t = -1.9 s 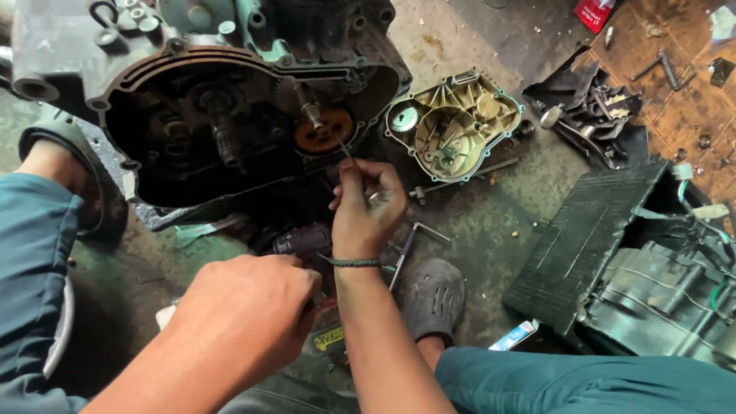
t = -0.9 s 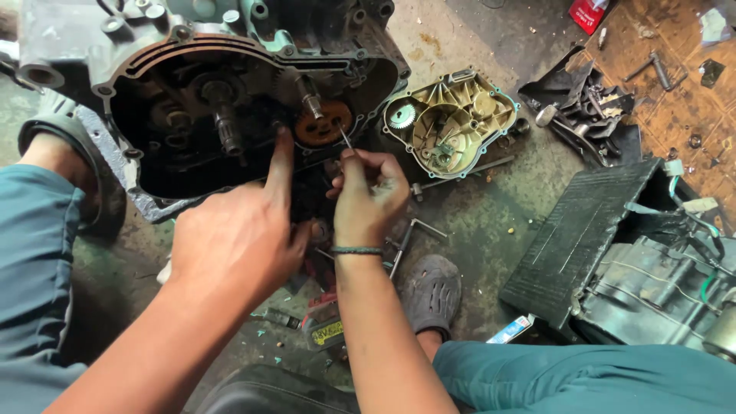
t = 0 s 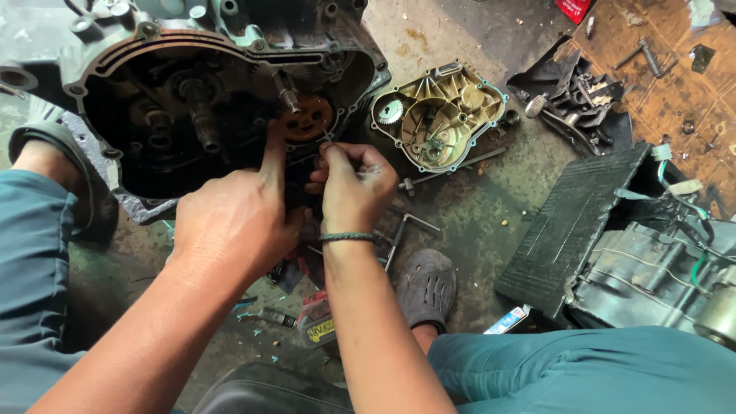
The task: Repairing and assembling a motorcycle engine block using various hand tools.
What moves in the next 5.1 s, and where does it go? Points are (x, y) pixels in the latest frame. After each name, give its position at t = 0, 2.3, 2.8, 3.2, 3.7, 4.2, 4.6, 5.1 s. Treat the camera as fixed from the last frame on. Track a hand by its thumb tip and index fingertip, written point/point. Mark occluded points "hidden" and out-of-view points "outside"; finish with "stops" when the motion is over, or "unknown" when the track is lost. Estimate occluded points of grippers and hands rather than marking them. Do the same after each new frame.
steel T-handle socket wrench: (398, 237) hidden hidden hidden (408, 256) (406, 241) (260, 247) (226, 177)
yellow and green screwdriver: (328, 143) hidden hidden hidden (331, 273) stops

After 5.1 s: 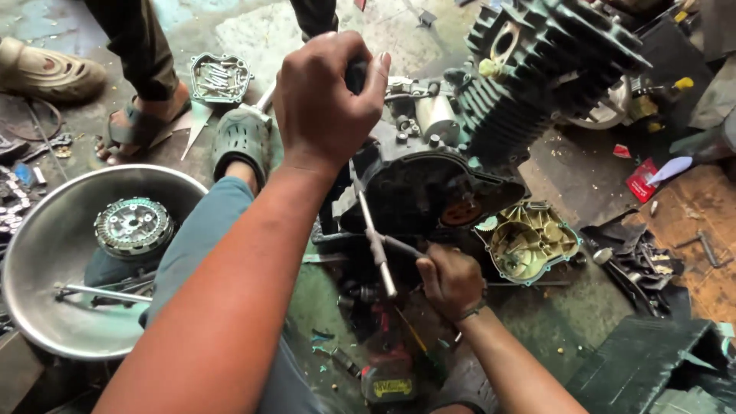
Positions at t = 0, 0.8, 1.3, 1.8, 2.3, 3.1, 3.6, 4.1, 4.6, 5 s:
steel T-handle socket wrench: (403, 247) (401, 240) (401, 247) (415, 249) (408, 234) (444, 282) (441, 277) (376, 310) (378, 275) (379, 276)
dark metal pliers: (355, 76) (365, 63) (356, 68) (365, 67) (356, 74) (370, 161) (289, 204) (284, 204) (290, 208) (292, 211)
left hand: (387, 56)/(363, 70) (390, 45)/(366, 58) (388, 47)/(366, 60) (383, 54)/(368, 51) (383, 60)/(359, 62) (368, 200)/(351, 179) (300, 205)/(288, 179) (308, 187)/(292, 162) (323, 192)/(300, 163) (322, 196)/(302, 169)
right hand: (420, 259)/(432, 263) (420, 261)/(437, 272) (421, 250)/(435, 256) (432, 264)/(443, 269) (428, 245)/(445, 258) (451, 292)/(457, 305) (457, 294)/(461, 306) (396, 319)/(410, 318) (401, 271)/(419, 270) (404, 272)/(420, 270)

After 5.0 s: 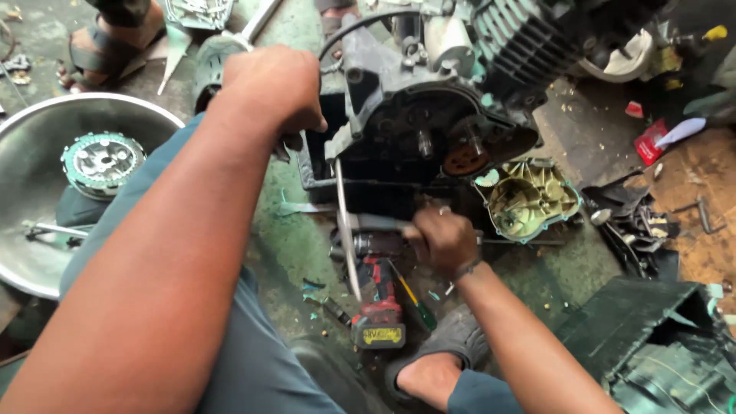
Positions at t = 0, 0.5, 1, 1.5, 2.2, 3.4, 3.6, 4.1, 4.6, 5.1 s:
steel T-handle socket wrench: (377, 223) (385, 209) (401, 204) (392, 240) (387, 220) (373, 207) (374, 251) (399, 327) (398, 322) (387, 316)
dark metal pliers: (287, 143) (294, 143) (288, 161) (295, 158) (287, 154) (292, 151) (302, 161) (297, 172) (296, 178) (296, 184)
left hand: (321, 128)/(301, 96) (319, 129)/(302, 102) (320, 143)/(314, 120) (339, 147)/(334, 133) (314, 133)/(317, 120) (318, 137)/(319, 124) (339, 161)/(331, 131) (343, 164)/(340, 144) (351, 166)/(346, 165) (330, 177)/(323, 162)
right hand: (404, 220)/(421, 220) (407, 226)/(422, 222) (426, 210)/(434, 210) (414, 254)/(427, 260) (413, 212)/(429, 217) (402, 215)/(418, 216) (404, 255)/(422, 257) (432, 345)/(457, 353) (433, 338)/(456, 347) (422, 329)/(444, 338)

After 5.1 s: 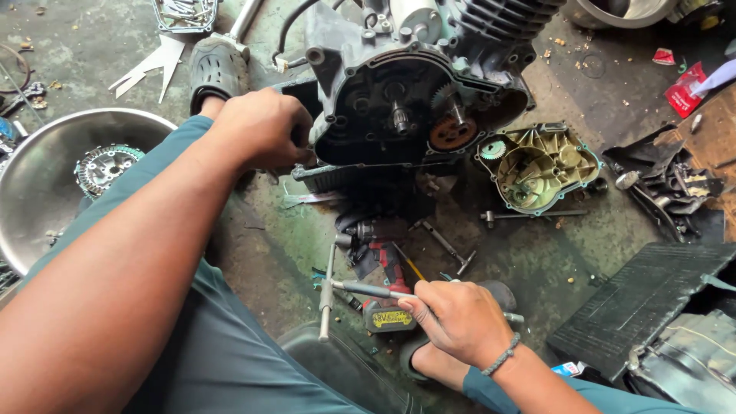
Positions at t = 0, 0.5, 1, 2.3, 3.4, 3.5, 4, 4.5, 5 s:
steel T-handle socket wrench: (370, 291) (351, 251) (346, 199) (413, 305) (372, 196) (378, 234) (437, 297) (414, 262) (396, 212)
dark metal pliers: (271, 173) (263, 164) (245, 132) (278, 163) (275, 141) (275, 138) (276, 125) hidden hidden
left hand: (304, 162)/(297, 149) (296, 136)/(291, 126) (263, 92)/(260, 86) (295, 131)/(303, 129) (314, 125)/(300, 108) (323, 130)/(305, 106) (296, 96)/(302, 71) outside (350, 11)/outside
right hand: (405, 300)/(431, 308) (381, 262)/(404, 265) (366, 193)/(393, 191) (450, 324)/(472, 327) (400, 200)/(425, 202) (413, 241)/(437, 239) (462, 316)/(481, 321) (443, 274)/(457, 273) (421, 222)/(439, 218)

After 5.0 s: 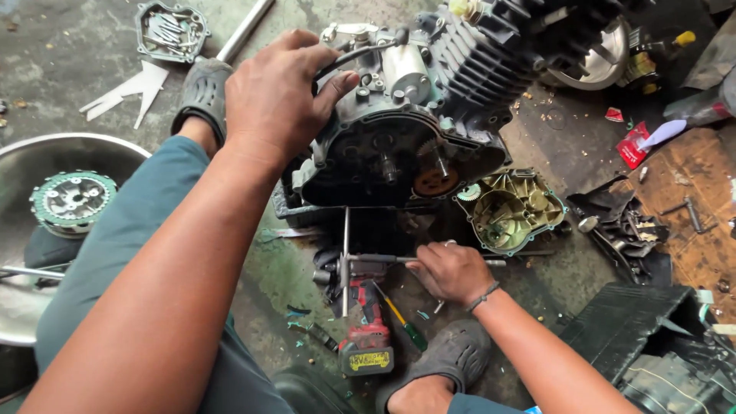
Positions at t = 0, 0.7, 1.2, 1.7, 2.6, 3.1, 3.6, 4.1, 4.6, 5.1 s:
steel T-handle socket wrench: (385, 259) (381, 254) (381, 256) (382, 271) (381, 263) (425, 283) (491, 331) (471, 317) (457, 318) (439, 263)
dark metal pliers: hidden hidden hidden hidden hidden hidden (299, 296) (298, 291) (302, 286) (294, 261)
left hand: (355, 80)/(331, 59) (353, 87)/(333, 58) (354, 88)/(329, 58) (350, 85)/(328, 51) (350, 84)/(324, 53) (351, 245)/(338, 210) (369, 286)/(341, 213) (354, 272)/(349, 215) (377, 312)/(358, 261) (314, 298)/(285, 276)
right hand: (409, 269)/(427, 266) (413, 258)/(428, 257) (408, 260)/(428, 258) (410, 267)/(428, 263) (410, 260)/(428, 259) (459, 301)/(471, 300) (528, 362)/(540, 374) (507, 345)/(520, 360) (491, 349)/(499, 353) (475, 265)/(494, 256)

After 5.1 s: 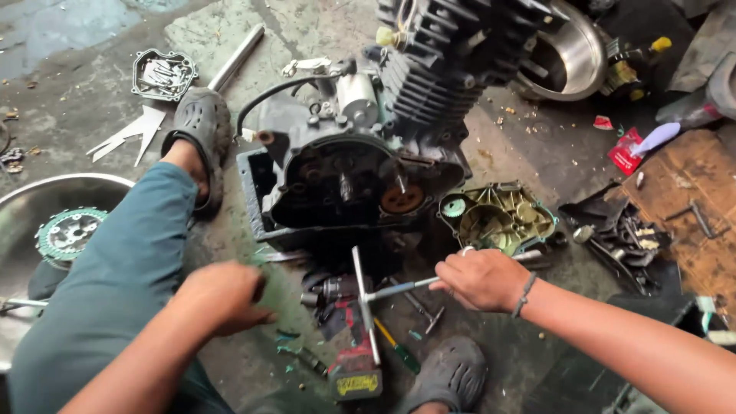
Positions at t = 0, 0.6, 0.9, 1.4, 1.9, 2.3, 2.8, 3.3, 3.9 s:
steel T-handle socket wrench: (400, 287) (397, 289) (391, 290) (386, 277) (388, 262) (383, 281) (394, 298) (434, 323) (427, 285)
dark metal pliers: (258, 287) hidden hidden hidden hidden (193, 299) (225, 293) (265, 286) (268, 311)
left hand: (274, 323)/(250, 302) (302, 318)/(277, 299) (296, 320)/(276, 299) (295, 312)/(281, 288) (295, 310)/(277, 287) (295, 309)/(274, 288) (324, 296)/(326, 224) (332, 292)/(342, 232) (343, 345)/(322, 318)
right hand: (435, 288)/(454, 280) (427, 285)/(444, 274) (425, 283)/(441, 275) (419, 278)/(430, 267) (417, 268)/(432, 263) (414, 280)/(427, 273) (423, 296)/(437, 288) (465, 330)/(482, 326) (457, 291)/(474, 287)

